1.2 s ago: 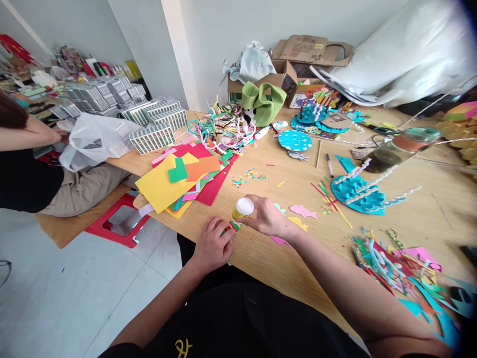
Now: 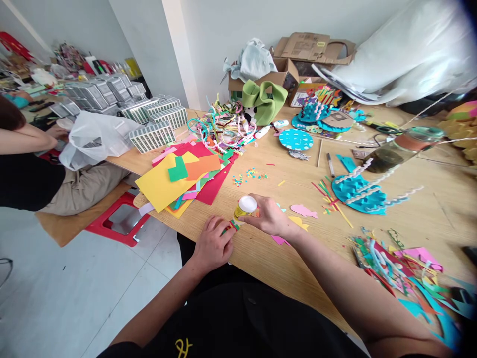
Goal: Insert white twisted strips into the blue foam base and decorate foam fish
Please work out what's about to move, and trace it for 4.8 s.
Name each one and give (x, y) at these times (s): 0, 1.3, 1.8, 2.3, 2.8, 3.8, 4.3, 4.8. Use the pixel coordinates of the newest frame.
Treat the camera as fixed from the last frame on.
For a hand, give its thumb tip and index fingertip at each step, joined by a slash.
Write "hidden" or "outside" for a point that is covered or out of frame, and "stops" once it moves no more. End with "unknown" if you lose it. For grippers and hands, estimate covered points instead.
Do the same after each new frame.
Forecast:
glue bottle with yellow label: (244, 207) (243, 205) (247, 211) (242, 206) (246, 209) (264, 192) (274, 194) (285, 197)
right hand: (239, 218)/(243, 209) (236, 215)/(243, 209) (243, 223)/(244, 211) (237, 217)/(243, 210) (240, 219)/(243, 209) (256, 200)/(259, 194) (281, 190)/(277, 194) (289, 196)/(285, 196)

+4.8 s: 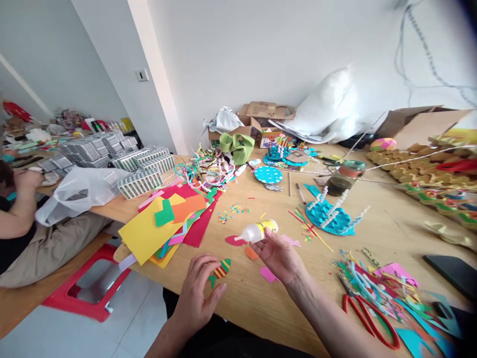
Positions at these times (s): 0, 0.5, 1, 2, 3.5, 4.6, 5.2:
glue bottle with yellow label: (259, 232) (250, 250) (253, 233) (262, 187) (268, 191) stops
left hand: (219, 283)/(221, 266) (245, 262)/(240, 242) (238, 256)/(236, 236) (209, 256)/(205, 245) (206, 281)/(209, 269) (202, 278)/(205, 268) (203, 274)/(205, 274)
right hand: (264, 230)/(262, 229) (260, 254)/(252, 245) (252, 249)/(251, 232) (263, 190)/(265, 189) (276, 216)/(271, 214) (267, 212)/(262, 213) (264, 213)/(265, 213)

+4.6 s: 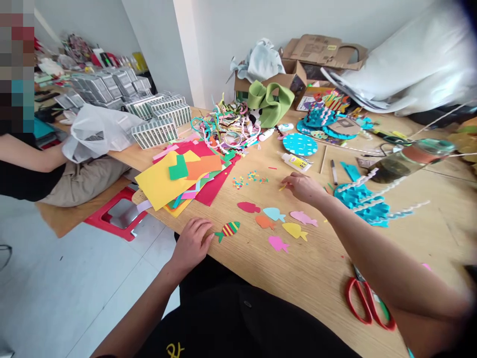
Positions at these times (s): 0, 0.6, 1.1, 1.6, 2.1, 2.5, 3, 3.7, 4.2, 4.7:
green striped foam fish: (230, 230) (230, 230) (230, 230) (232, 228) (233, 227) (233, 228) (235, 231) (240, 214) (247, 205) (251, 210)
short yellow foam strip: (282, 188) (281, 188) (283, 189) (287, 193) (266, 206) (262, 209) (262, 211) (258, 204) stops
left hand: (212, 233)/(215, 225) (213, 230)/(214, 230) (219, 226)/(219, 228) (223, 228)/(220, 228) (224, 227)/(221, 227) (225, 227)/(222, 229) (224, 227)/(225, 229) (234, 212)/(229, 207) (241, 207)/(233, 200) (249, 215)/(243, 205)
right hand: (289, 185)/(283, 184) (285, 185)/(286, 186) (288, 186)/(289, 188) (286, 192)/(289, 197) (273, 206)/(275, 211) (269, 209)/(272, 214) (269, 211)/(271, 216) (266, 206)/(266, 214) (267, 206)/(264, 211) (269, 205)/(265, 210)

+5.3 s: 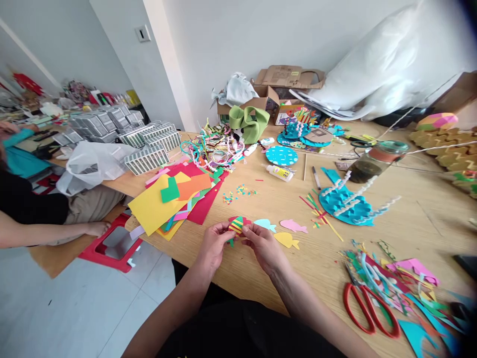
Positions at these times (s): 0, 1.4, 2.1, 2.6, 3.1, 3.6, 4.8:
green striped foam fish: (236, 226) (236, 229) (236, 230) (234, 229) (235, 231) (235, 232) (227, 219)
short yellow foam strip: (238, 223) (237, 227) (237, 227) (235, 225) (236, 227) (237, 228) (229, 213)
left hand: (240, 232)/(239, 226) (241, 230)/(240, 231) (240, 230)/(238, 230) (236, 228)/(235, 230) (238, 230)/(237, 232) (234, 230)/(234, 232) (226, 216)/(225, 218)
right hand: (242, 227)/(242, 233) (242, 228)/(243, 235) (241, 229)/(244, 236) (242, 226)/(242, 233) (238, 230)/(238, 237) (238, 230)/(239, 237) (265, 180)/(262, 181)

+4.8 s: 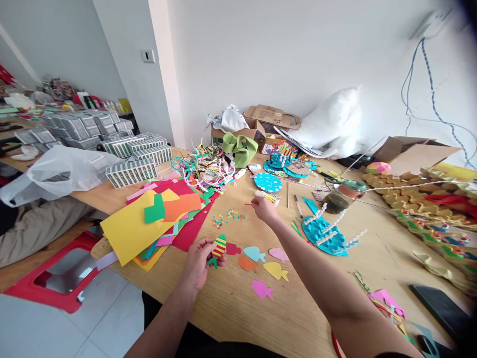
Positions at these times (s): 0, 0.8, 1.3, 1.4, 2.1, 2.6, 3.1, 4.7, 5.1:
green striped foam fish: (219, 247) (231, 220) (233, 215) (233, 215) (232, 216) (231, 215) (233, 213) (247, 219) (253, 223)
short yellow foam strip: (221, 240) (232, 214) (234, 210) (234, 210) (234, 210) (233, 209) (233, 208) (248, 214) (254, 218)
short red foam strip: (248, 204) (248, 204) (249, 203) (249, 203) (249, 203) (248, 203) (245, 211) (255, 225) (259, 230)
left hand: (219, 243)/(216, 245) (230, 218)/(228, 218) (232, 214)/(232, 213) (232, 214)/(231, 213) (231, 213)/(230, 213) (230, 213)/(230, 213) (230, 213)/(233, 211) (244, 222)/(246, 218) (248, 224)/(250, 221)
right hand: (255, 205)/(252, 205) (253, 204)/(253, 204) (253, 206)/(253, 207) (252, 205)/(252, 206) (253, 204)/(252, 205) (255, 204)/(252, 204) (249, 217)/(248, 220) (251, 237)/(252, 239) unknown

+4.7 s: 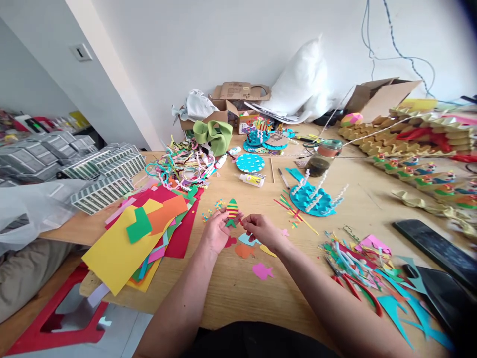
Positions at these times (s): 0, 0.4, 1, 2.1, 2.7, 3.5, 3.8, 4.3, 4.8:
green striped foam fish: (232, 210) (238, 213) (240, 213) (245, 222) (246, 225) (249, 227) stops
short red foam strip: (240, 215) (243, 219) (248, 225) (249, 221) (247, 222) (249, 225) stops
left hand: (230, 214)/(231, 209) (234, 215)/(235, 211) (236, 217)/(239, 211) (247, 224)/(245, 220) (247, 222)/(244, 222) (250, 225)/(249, 224) stops

